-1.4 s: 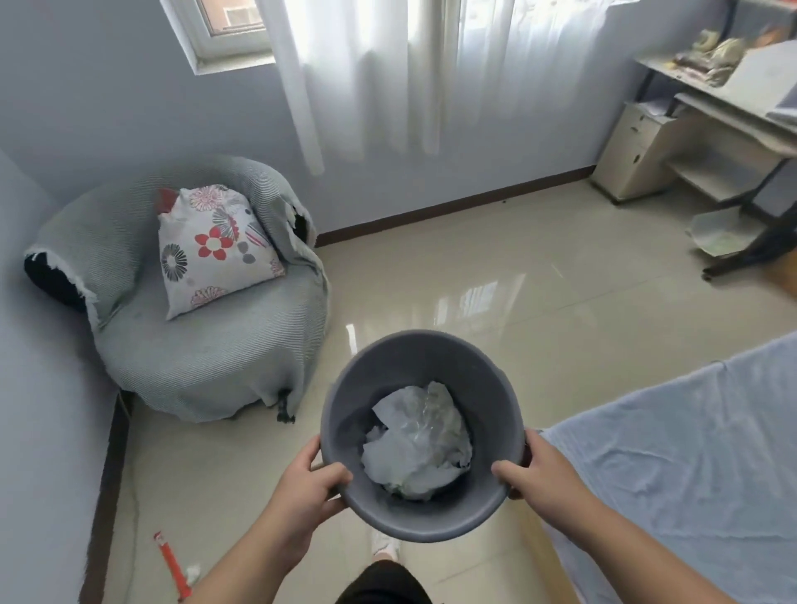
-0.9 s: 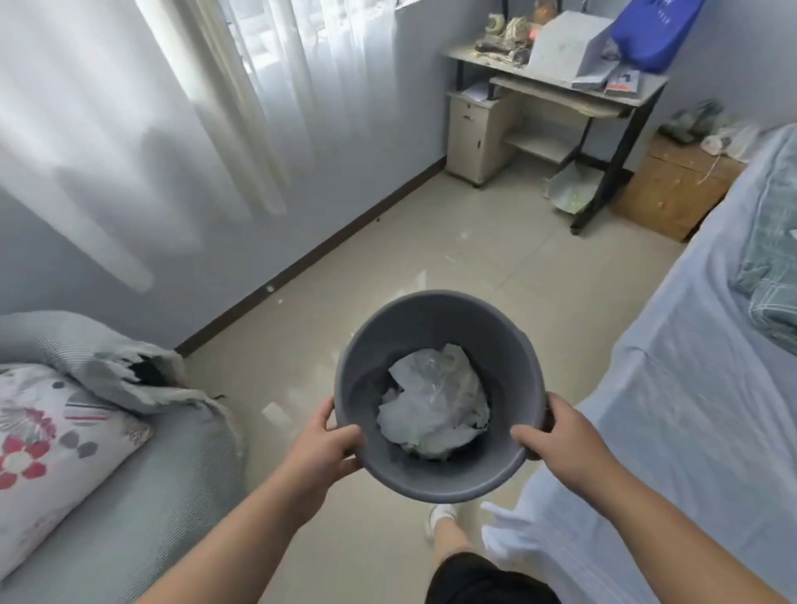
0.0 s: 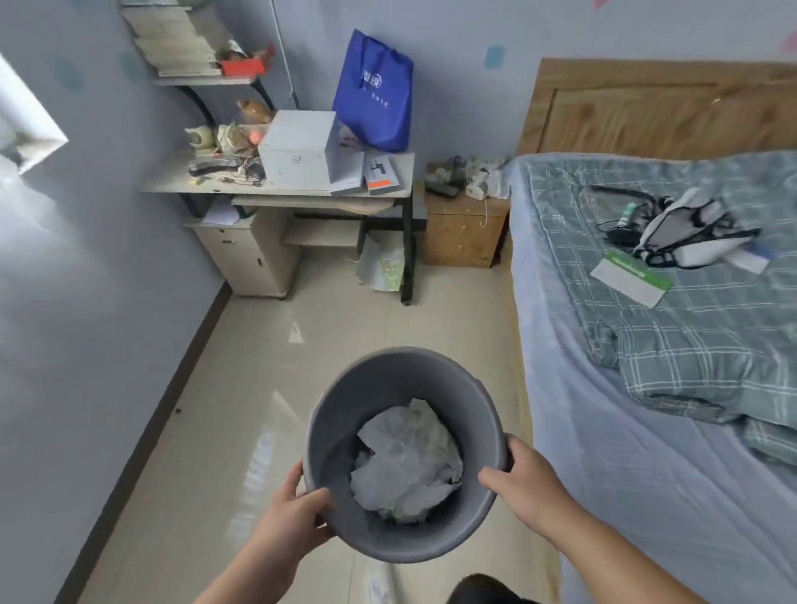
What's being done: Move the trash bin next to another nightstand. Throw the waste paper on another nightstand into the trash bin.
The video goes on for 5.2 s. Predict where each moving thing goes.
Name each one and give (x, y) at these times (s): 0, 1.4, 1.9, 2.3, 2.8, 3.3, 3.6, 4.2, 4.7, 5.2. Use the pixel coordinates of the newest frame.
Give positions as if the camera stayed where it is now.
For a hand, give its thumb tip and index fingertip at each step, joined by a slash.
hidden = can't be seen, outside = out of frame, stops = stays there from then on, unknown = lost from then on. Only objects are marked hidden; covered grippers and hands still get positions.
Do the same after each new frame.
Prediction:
gray plastic trash bin: (406, 455) (484, 180) (472, 218) (459, 249) stops
left hand: (336, 510)/(334, 457) (448, 188)/(450, 181) (445, 228)/(445, 222) (436, 261)/(437, 252) (439, 262)/(434, 258) (446, 221)/(445, 220) (449, 185)/(452, 183) (485, 164)/(485, 162) (493, 176)/(491, 170) (492, 164)/(492, 165)
right hand: (483, 478)/(479, 461) (517, 186)/(516, 185) (498, 225)/(497, 222) (482, 256)/(481, 253) (481, 260)/(482, 258) (488, 227)/(485, 227) (496, 185)/(493, 182) (504, 172)/(504, 174) (498, 186)/(503, 185) (500, 174)/(498, 172)

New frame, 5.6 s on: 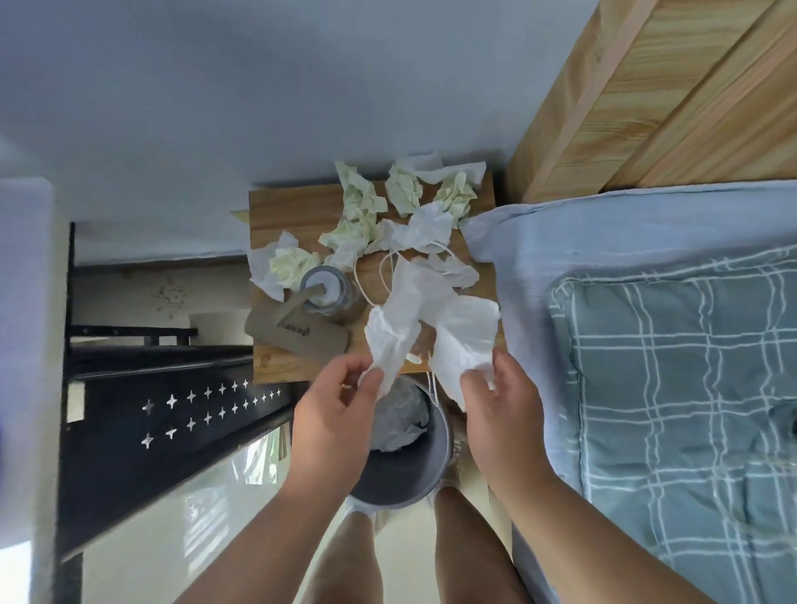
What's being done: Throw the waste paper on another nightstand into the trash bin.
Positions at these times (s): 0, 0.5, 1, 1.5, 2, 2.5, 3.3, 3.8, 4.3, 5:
white tissue piece: (391, 339) (364, 432) (353, 432) hidden hidden hidden hidden hidden hidden hidden
white tissue strip: (464, 341) (413, 419) (404, 428) (407, 421) (407, 421) (407, 421) (407, 421) (407, 421) hidden hidden
crumpled pale green tissue: (293, 265) (293, 265) (293, 265) (293, 265) (293, 265) (314, 267) (295, 231) (275, 361) (356, 435) (363, 420)
crumpled white tissue: (342, 257) (342, 257) (342, 257) (342, 257) (342, 257) (335, 259) (380, 199) (401, 347) (408, 420) (400, 412)
left hand: (371, 366)/(376, 368) (334, 449)/(337, 443) (352, 459)/(345, 438) (317, 417)/(322, 411) (264, 276)/(256, 260) (304, 284)/(306, 245) (289, 238)/(271, 210) (255, 391)/(238, 368) (348, 447)/(336, 434) (306, 418)/(315, 420)
right hand: (471, 383)/(479, 394) (417, 451)/(410, 453) (412, 453)/(413, 451) (409, 420)/(398, 423) (379, 249)/(368, 246) (348, 259)/(329, 243) (415, 208)/(407, 203) (436, 379)/(424, 376) (422, 442)/(417, 446) (396, 425)/(380, 417)

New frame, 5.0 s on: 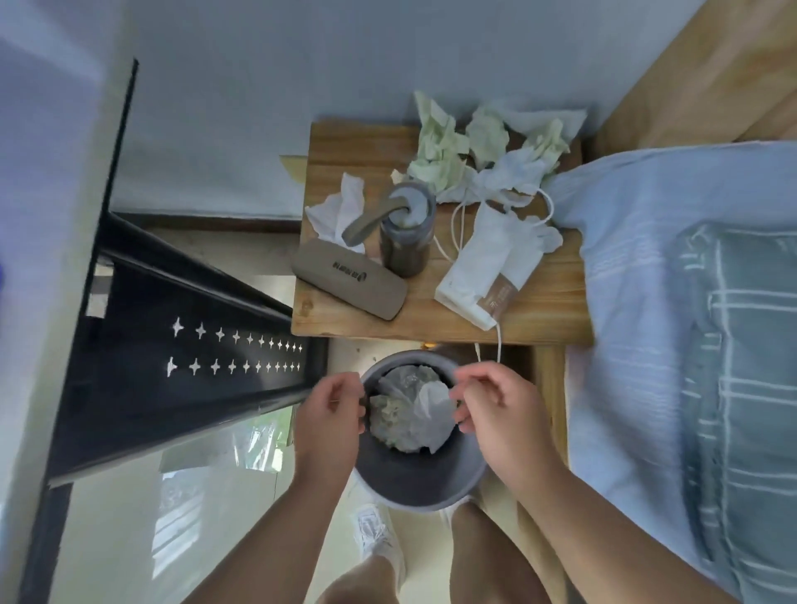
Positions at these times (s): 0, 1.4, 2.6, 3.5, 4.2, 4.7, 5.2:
small white tissue: (336, 213) (344, 160) (407, 427) (466, 345) hidden hidden hidden
crumpled pale green tissue: (435, 171) (452, 125) (444, 413) (450, 397) stops
long crumpled pale green tissue: (437, 128) (437, 128) (437, 128) (437, 128) (445, 142) (409, 127) (372, 35)
crumpled pale green tissue: (487, 136) (487, 136) (487, 136) (487, 136) (482, 132) (469, 152) (505, 86)
left hand: (350, 375)/(362, 379) (328, 144)/(340, 123) (400, 433)/(383, 412) (306, 142)/(340, 156) (450, 163)/(459, 103) (416, 141)/(417, 105) (391, 33)/outside
right hand: (469, 388)/(450, 376) (448, 131)/(459, 115) (449, 426)/(467, 407) (564, 142)/(561, 132) (485, 127)/(480, 112) (480, 158)/(480, 124) (496, 79)/(521, 28)

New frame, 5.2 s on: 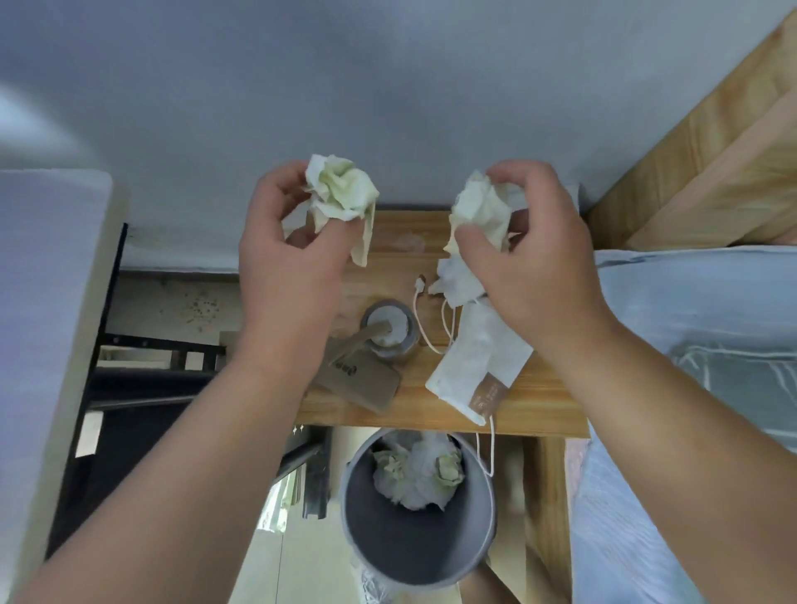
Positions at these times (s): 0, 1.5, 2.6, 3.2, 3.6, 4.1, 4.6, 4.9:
crumpled white tissue: (457, 280) (457, 280) (479, 263) (497, 318) (398, 528) (393, 521) hidden hidden
crumpled pale green tissue: (538, 230) (538, 230) (530, 231) (606, 312) (493, 529) (438, 524) hidden hidden
left hand: (355, 203)/(320, 160) (460, 444)/(475, 456) (453, 262)/(476, 253) (457, 326)/(484, 313) (376, 513)/(391, 505) (385, 531)/(375, 495) (472, 461)/(482, 456) (518, 283)/(537, 280)
right hand: (465, 223)/(489, 174) (521, 462)/(514, 467) (529, 246)/(533, 218) (594, 327)/(627, 279) (479, 542)/(501, 500) (438, 541)/(466, 496) (534, 441)/(534, 421) (584, 285)/(585, 255)

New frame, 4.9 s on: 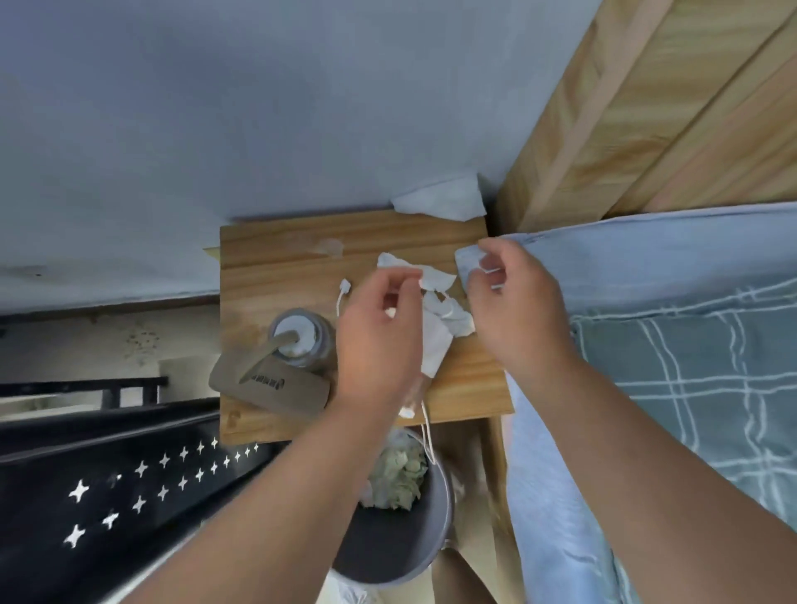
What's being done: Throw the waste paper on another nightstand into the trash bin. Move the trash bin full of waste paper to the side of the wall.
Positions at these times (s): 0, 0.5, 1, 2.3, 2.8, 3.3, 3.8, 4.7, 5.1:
gray plastic trash bin: (382, 507) (382, 507) (382, 507) (382, 507) (382, 507) (374, 504) (373, 522) hidden hidden
twisted white tissue: (420, 271) (445, 276) (382, 283) (362, 498) (344, 512) (346, 514) hidden hidden hidden
flat white tissue sheet: (441, 199) (422, 204) (418, 209) (430, 441) (392, 491) (399, 473) hidden hidden hidden
left hand: (409, 279)/(425, 274) (456, 277)/(446, 265) (447, 301)/(443, 280) (351, 487)/(349, 474) (332, 504)/(330, 495) (304, 492)/(291, 471) (297, 536)/(292, 503) unknown
right hand: (476, 272)/(476, 243) (446, 222)/(440, 193) (455, 222)/(447, 205) (434, 496)/(434, 500) (402, 526)/(400, 516) (434, 498)/(443, 475) (441, 530)/(437, 507) unknown

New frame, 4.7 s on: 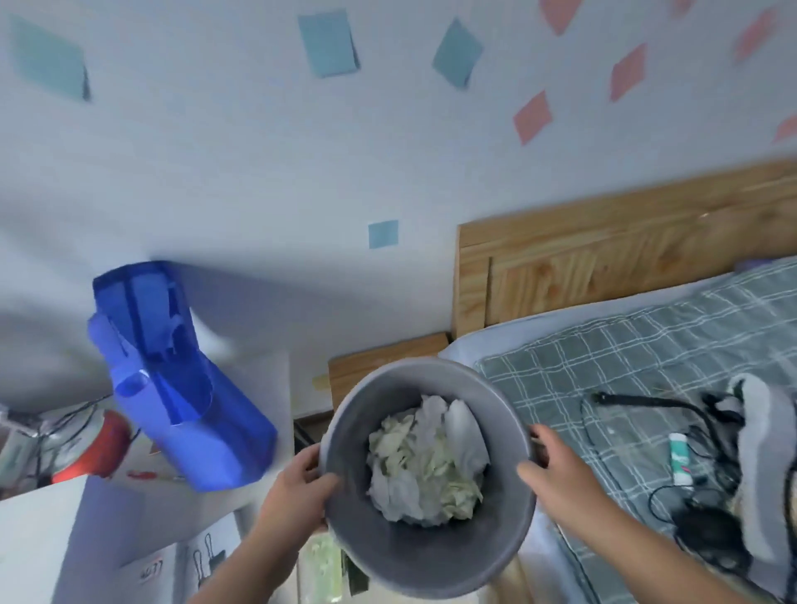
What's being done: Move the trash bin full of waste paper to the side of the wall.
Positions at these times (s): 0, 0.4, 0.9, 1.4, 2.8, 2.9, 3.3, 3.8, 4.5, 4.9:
gray plastic trash bin: (428, 478) outside hidden hidden hidden hidden hidden hidden hidden hidden
left hand: (339, 493)/(349, 459) outside/(397, 558) unknown
right hand: (518, 474)/(504, 439) outside unknown

